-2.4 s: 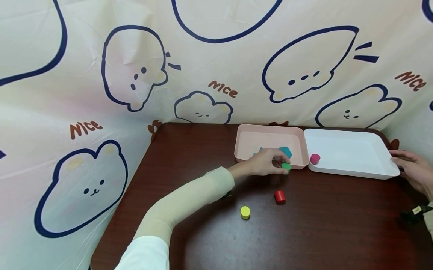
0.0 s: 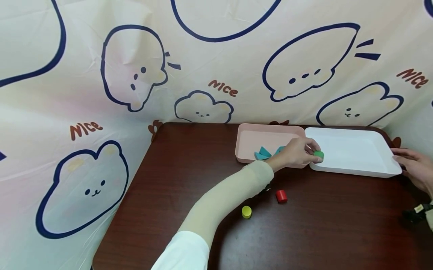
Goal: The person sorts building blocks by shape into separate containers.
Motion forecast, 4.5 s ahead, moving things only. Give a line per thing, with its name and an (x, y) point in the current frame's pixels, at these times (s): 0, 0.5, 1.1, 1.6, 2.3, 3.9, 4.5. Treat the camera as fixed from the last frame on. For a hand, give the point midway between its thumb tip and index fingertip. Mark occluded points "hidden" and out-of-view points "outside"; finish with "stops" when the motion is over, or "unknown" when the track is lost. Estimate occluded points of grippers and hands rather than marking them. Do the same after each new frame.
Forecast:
left hand: (316, 156) (316, 157) (316, 159) (316, 159) (308, 163) (289, 184) (283, 187)

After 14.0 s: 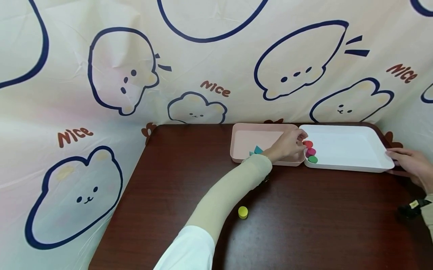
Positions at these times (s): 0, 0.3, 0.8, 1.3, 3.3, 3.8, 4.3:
left hand: (302, 143) (303, 144) (296, 146) (292, 153) (250, 188) (243, 200) (238, 209)

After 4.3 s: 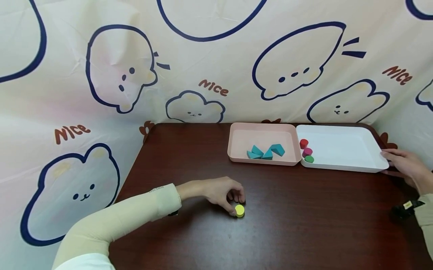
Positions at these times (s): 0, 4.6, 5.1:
yellow cylinder block: (239, 211) (291, 158) (300, 152)
left hand: (235, 208) (286, 158) (296, 153)

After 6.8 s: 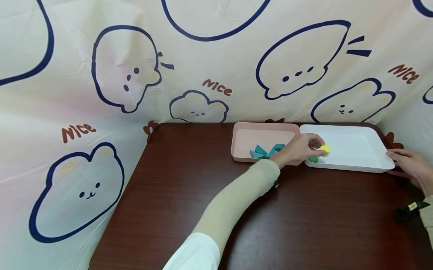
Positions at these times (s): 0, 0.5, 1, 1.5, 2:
yellow cylinder block: (325, 150) (322, 152) (321, 153) (323, 161) (323, 161)

